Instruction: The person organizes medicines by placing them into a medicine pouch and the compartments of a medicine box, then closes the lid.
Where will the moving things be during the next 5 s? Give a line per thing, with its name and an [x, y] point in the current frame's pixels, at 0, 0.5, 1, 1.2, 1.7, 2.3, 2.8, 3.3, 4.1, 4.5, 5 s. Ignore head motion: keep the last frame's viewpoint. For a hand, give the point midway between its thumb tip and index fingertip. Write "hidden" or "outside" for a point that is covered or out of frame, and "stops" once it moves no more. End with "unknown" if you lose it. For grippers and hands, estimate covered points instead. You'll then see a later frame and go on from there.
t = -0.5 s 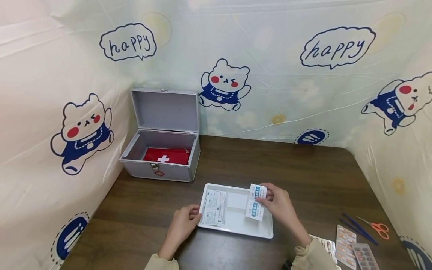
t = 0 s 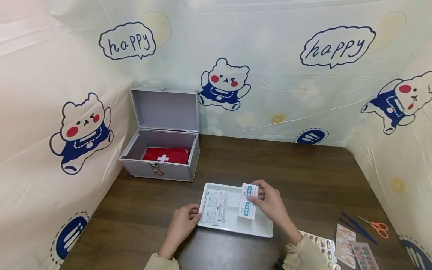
white and blue wipe packets: [248, 201] [239, 201] [229, 201] [226, 203] [217, 206] [211, 207] stops
red and yellow capsule blister pack: [320, 245] [320, 245] [320, 245] [320, 245] [320, 245] [320, 245] [320, 245] [314, 238] [311, 228] [309, 219] [290, 218]
right hand: [244, 193] [235, 193] [225, 193] [221, 194] [216, 197] [232, 208] [287, 220] [305, 236] [308, 227] [304, 217] [288, 213]

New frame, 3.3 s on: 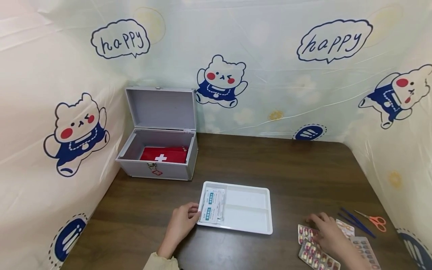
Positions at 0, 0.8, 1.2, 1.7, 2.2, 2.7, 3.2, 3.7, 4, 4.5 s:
red and yellow capsule blister pack: [311, 235] [309, 226] [307, 217] [290, 217] [278, 214] [267, 214] [258, 212] [249, 213] [245, 214] [241, 219]
right hand: [303, 232] [306, 223] [302, 214] [286, 210] [273, 207] [261, 206] [251, 205] [242, 206] [237, 209] [236, 215]

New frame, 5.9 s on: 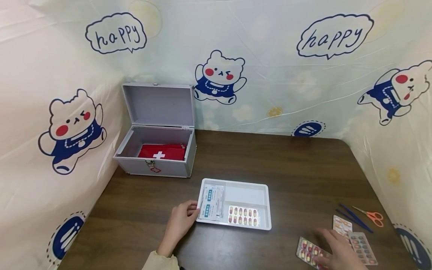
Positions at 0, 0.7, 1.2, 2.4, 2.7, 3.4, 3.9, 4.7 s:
red and yellow capsule blister pack: [313, 254] [311, 250] [304, 245] [287, 227] [280, 223] [267, 218] [258, 214] [251, 212]
right hand: [307, 246] [302, 248] [297, 240] [279, 219] [272, 216] [258, 210] [249, 207] [243, 207]

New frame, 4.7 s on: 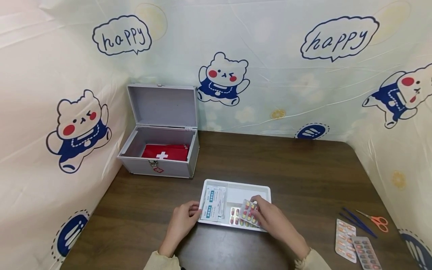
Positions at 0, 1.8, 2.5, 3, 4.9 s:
orange pill blister pack: [346, 240] [344, 240] [318, 231] [312, 229] [275, 222]
right hand: [245, 208] [331, 226] [308, 218] [305, 217] [267, 211]

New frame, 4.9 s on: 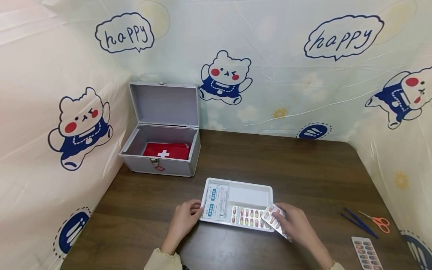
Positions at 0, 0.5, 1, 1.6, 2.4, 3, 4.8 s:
orange pill blister pack: [277, 221] [271, 220] [264, 217] [256, 216] [251, 216] stops
right hand: [268, 210] [263, 210] [255, 208] [247, 208] [239, 209] [242, 206] unknown

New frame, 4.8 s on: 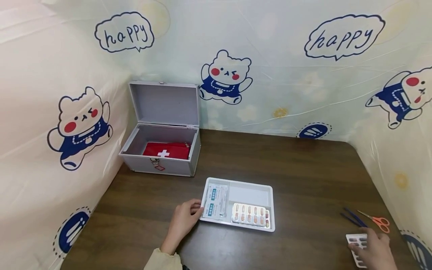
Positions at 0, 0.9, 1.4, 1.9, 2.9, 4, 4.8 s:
silver blister pack of brownish pills: hidden [320, 227] [307, 224] [298, 220] [284, 215] [265, 212] [255, 213]

